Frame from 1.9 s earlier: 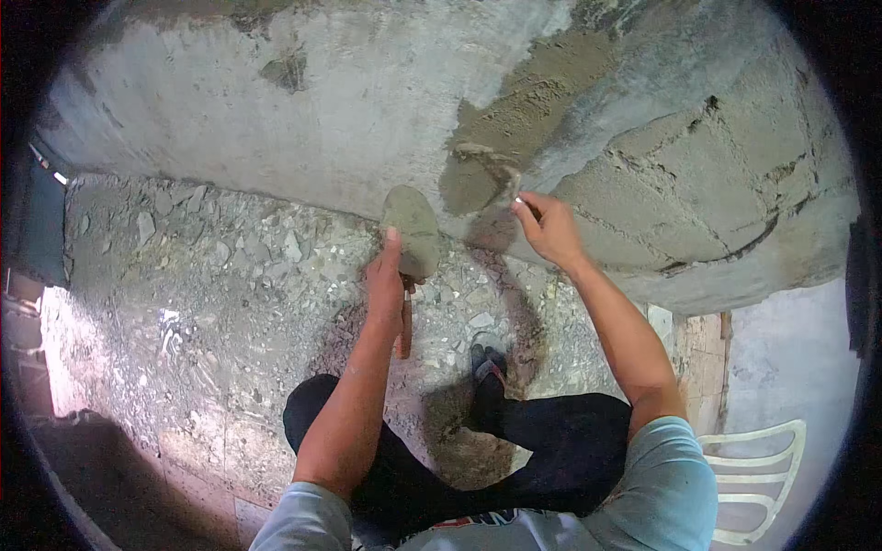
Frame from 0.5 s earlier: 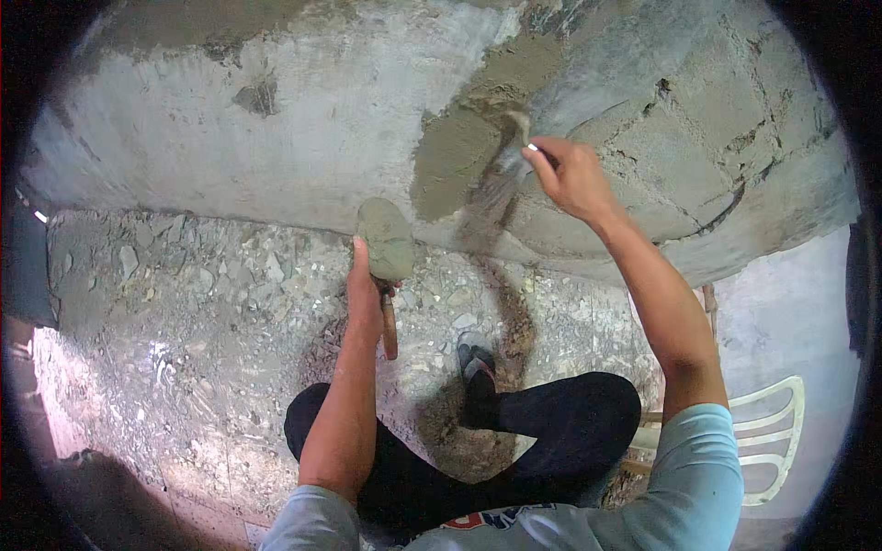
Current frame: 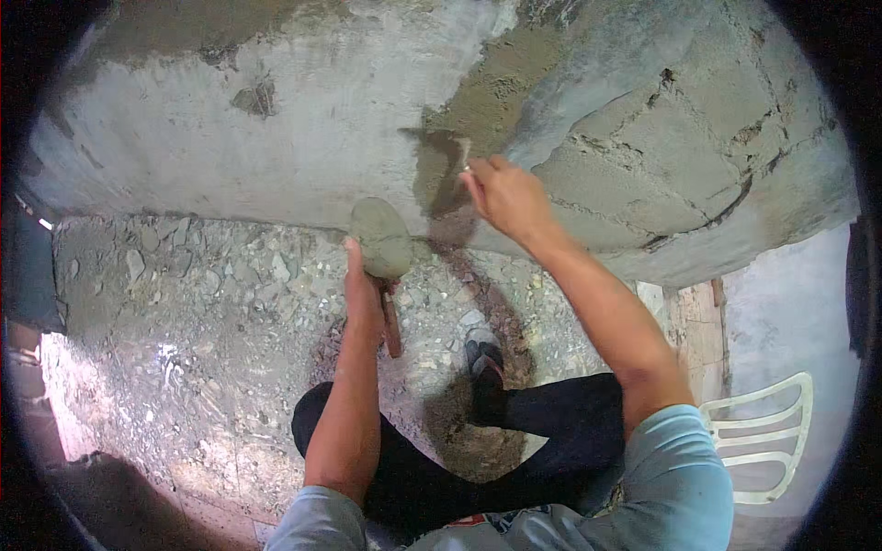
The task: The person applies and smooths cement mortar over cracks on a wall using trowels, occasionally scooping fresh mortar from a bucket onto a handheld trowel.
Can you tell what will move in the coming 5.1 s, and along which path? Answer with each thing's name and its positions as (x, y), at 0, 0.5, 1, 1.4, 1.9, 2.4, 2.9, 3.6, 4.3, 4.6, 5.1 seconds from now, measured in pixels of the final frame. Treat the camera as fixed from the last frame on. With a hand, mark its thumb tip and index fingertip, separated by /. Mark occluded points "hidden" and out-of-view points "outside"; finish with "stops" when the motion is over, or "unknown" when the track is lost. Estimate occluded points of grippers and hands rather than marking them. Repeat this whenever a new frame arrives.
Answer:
rounded trowel with brown wooden handle: (383, 258) (371, 255) (368, 257) (383, 252) (374, 254) (370, 256) (362, 260) (377, 253) (374, 255) (369, 257) (365, 261)
pointed trowel with yellow handle: (452, 141) (506, 146) (471, 177) (541, 122) (550, 132) (490, 136) (497, 171) (562, 104) (514, 157) (527, 101) (457, 162)
left hand: (346, 239)/(382, 235) (331, 240)/(370, 233) (330, 242)/(362, 230) (343, 235)/(377, 228) (336, 238)/(368, 228) (331, 240)/(361, 233) (323, 248)/(347, 239) (337, 240)/(374, 230) (329, 243)/(365, 228) (329, 244)/(361, 234) (323, 249)/(355, 240)
right hand: (465, 180)/(472, 173) (516, 183)/(523, 176) (483, 209)/(490, 197) (551, 168)/(553, 157) (570, 168)/(568, 171) (511, 170)/(517, 173) (516, 200)/(519, 195) (575, 150)/(585, 143) (539, 190)/(542, 187) (548, 144)/(548, 149) (472, 192)/(485, 197)

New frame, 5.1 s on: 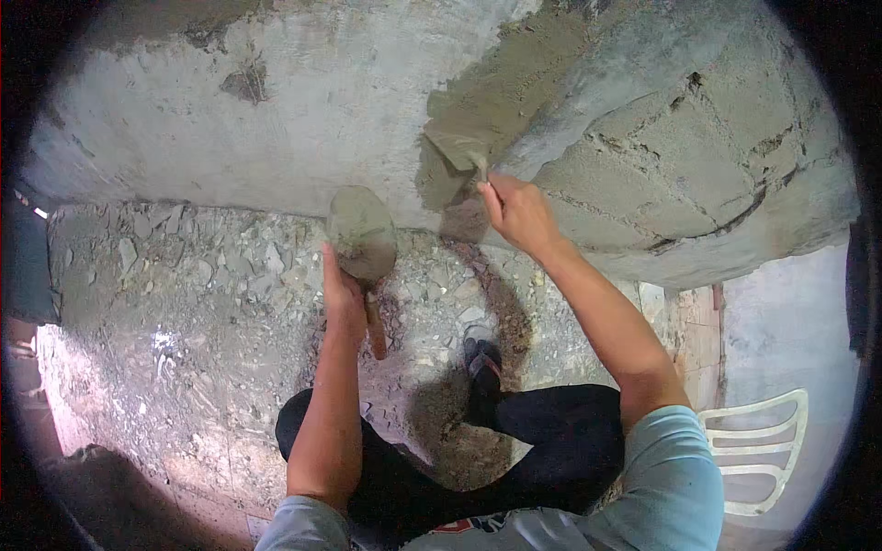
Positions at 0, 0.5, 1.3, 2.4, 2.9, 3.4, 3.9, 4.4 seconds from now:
rounded trowel with brown wooden handle: (365, 256) (359, 258) (381, 251) (373, 247) (395, 252) (414, 273) (408, 271) (403, 263)
pointed trowel with yellow handle: (467, 154) (462, 228) (593, 113) (626, 35) (461, 208) (457, 228) (466, 220) (547, 93)
left hand: (322, 243)/(356, 232) (312, 245)/(342, 232) (338, 238)/(374, 228) (329, 236)/(365, 219) (351, 236)/(389, 226) (386, 237)/(411, 251) (373, 240)/(401, 248) (365, 237)/(395, 233)
right hand: (482, 187)/(495, 192) (467, 236)/(479, 235) (592, 158)/(597, 152) (641, 86)/(635, 90) (498, 238)/(493, 221) (492, 250)/(473, 230) (489, 257)/(492, 241) (579, 129)/(570, 132)

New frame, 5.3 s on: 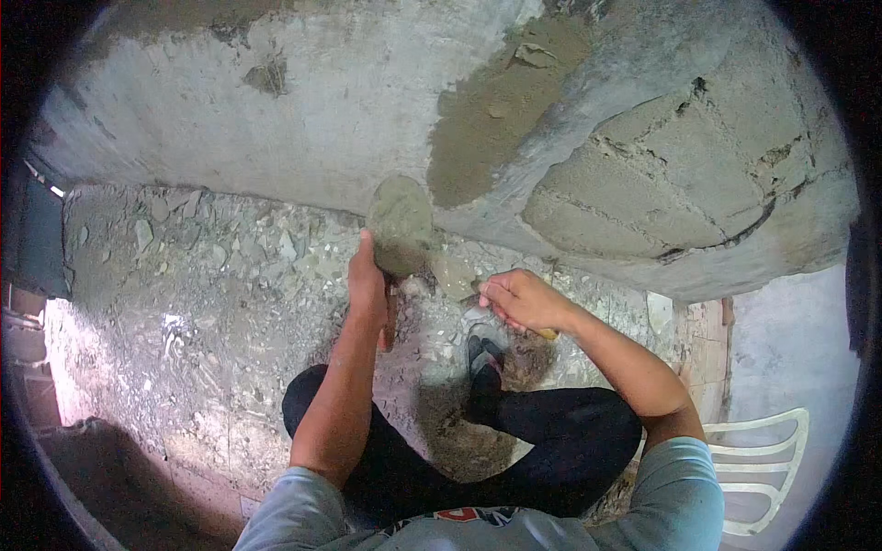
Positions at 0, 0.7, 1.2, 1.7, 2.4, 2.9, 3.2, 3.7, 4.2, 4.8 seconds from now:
rounded trowel with brown wooden handle: (400, 248) (401, 259) (412, 266) (427, 275) (400, 249) (395, 248) (398, 247) (388, 247) stops
pointed trowel with yellow handle: (459, 282) (453, 244) (460, 224) (456, 239) (469, 213) (579, 99) (564, 101) (566, 104) (607, 63) (492, 156)
left hand: (364, 229)/(389, 232) (371, 234)/(394, 240) (379, 235)/(413, 241) (404, 247)/(433, 248) (399, 241)/(399, 238) (387, 238)/(396, 241) (381, 235)/(398, 242) (369, 233)/(390, 239) (361, 233)/(388, 240) (356, 231)/(384, 236)
right hand: (483, 289)/(487, 309) (483, 267)/(492, 269) (493, 248)/(490, 228) (492, 264)/(478, 242) (491, 257)/(491, 230) (614, 155)/(613, 145) (606, 149)/(606, 147) (601, 155)/(606, 146) (634, 115)/(633, 120) (520, 183)/(529, 190)

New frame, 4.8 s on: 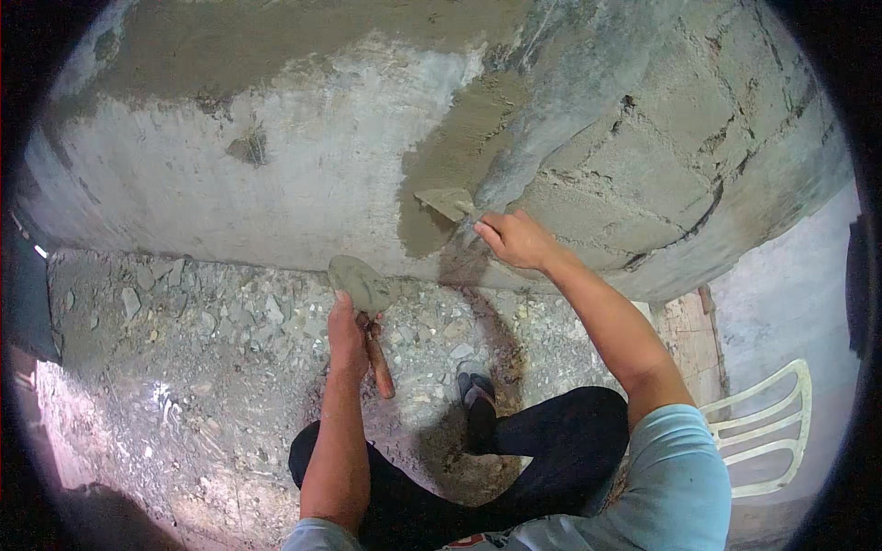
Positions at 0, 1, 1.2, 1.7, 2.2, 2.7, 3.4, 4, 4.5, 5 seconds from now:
pointed trowel with yellow handle: (453, 205) (487, 197) (510, 203) (564, 130) (485, 181) (471, 201) (485, 181) (496, 112) (449, 188) (460, 215)
right hand: (481, 226)/(491, 231) (515, 228)/(517, 223) (538, 231)/(543, 221) (578, 176)/(585, 172) (515, 213)/(521, 208) (490, 228)/(501, 222) (512, 211)/(516, 213) (527, 152)/(523, 161) (478, 218)/(484, 219) (485, 240)/(496, 234)

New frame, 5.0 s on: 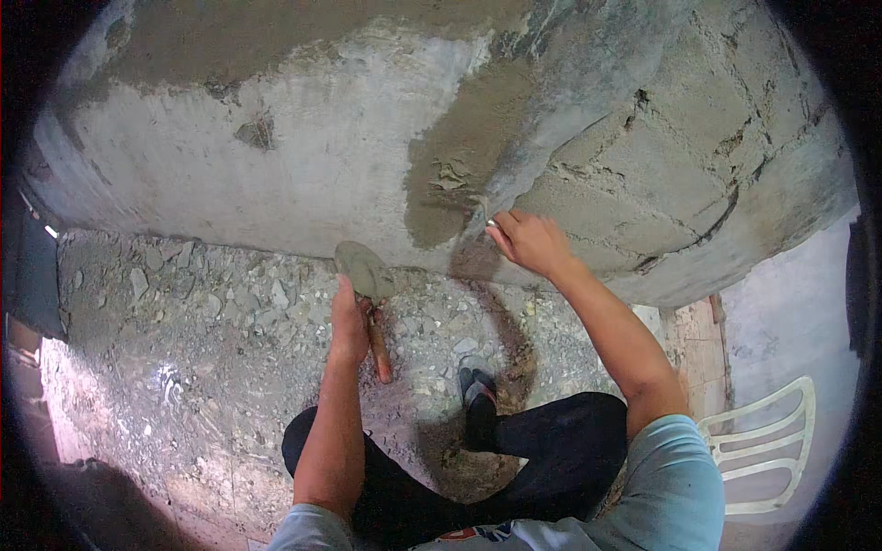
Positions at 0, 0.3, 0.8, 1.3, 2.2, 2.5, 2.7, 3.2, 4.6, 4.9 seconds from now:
pointed trowel with yellow handle: (469, 205) (496, 154) (450, 182) (442, 217) (476, 163) (460, 159) (437, 216) (506, 140) (465, 208) (461, 255)
left hand: (338, 271)/(371, 271) (340, 269)/(376, 273) (338, 274)/(367, 275) (332, 276)/(360, 271) (340, 272)/(370, 271) (341, 273)/(371, 276) (338, 271)/(369, 274) (337, 271)/(368, 273) (336, 279)/(363, 275) (322, 282)/(351, 277)
right hand: (493, 232)/(504, 226) (516, 195)/(528, 188) (469, 216)/(474, 216) (463, 243)/(470, 243) (486, 194)/(497, 192) (484, 199)/(491, 204) (455, 239)/(465, 242) (524, 178)/(531, 172) (485, 236)/(486, 236) (482, 271)/(487, 269)

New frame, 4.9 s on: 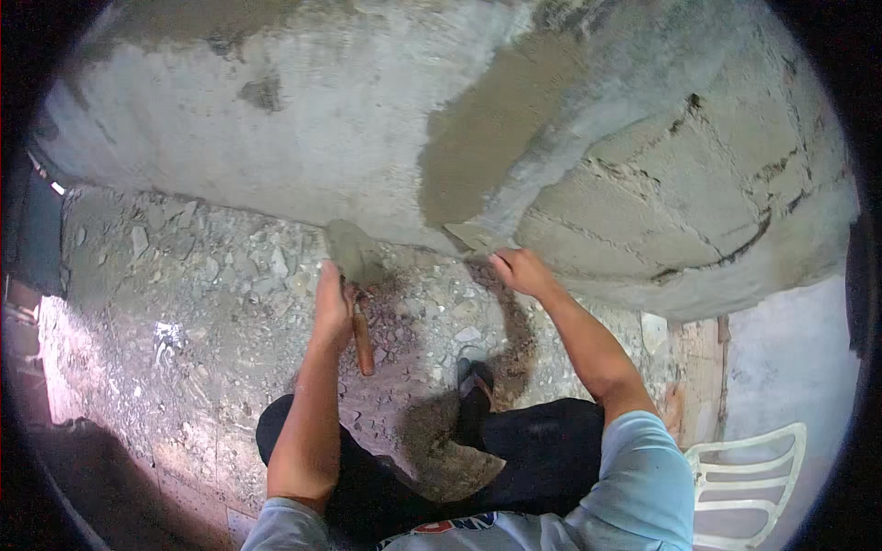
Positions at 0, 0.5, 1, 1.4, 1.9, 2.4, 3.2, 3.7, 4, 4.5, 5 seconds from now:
pointed trowel with yellow handle: (474, 240) (481, 176) (457, 241) (463, 227) (563, 62) (456, 243) (543, 107) (478, 225) (608, 85) (574, 157) (617, 139)
left hand: (320, 256)/(353, 252) (335, 256)/(365, 258) (311, 262)/(343, 263) (322, 253)/(356, 258) (338, 247)/(372, 254) (321, 262)/(354, 263) (339, 252)/(372, 254) (311, 261)/(344, 256) (328, 250)/(361, 245) (325, 254)/(360, 246) (308, 249)/(326, 246)
right hand: (495, 260)/(500, 258) (500, 215)/(502, 215) (475, 260)/(484, 259) (481, 246)/(488, 237) (571, 134)/(570, 134) (471, 261)/(481, 258) (567, 165)/(558, 167) (493, 243)/(499, 236) (626, 145)/(629, 135) (592, 200)/(593, 200) (623, 179)/(627, 182)

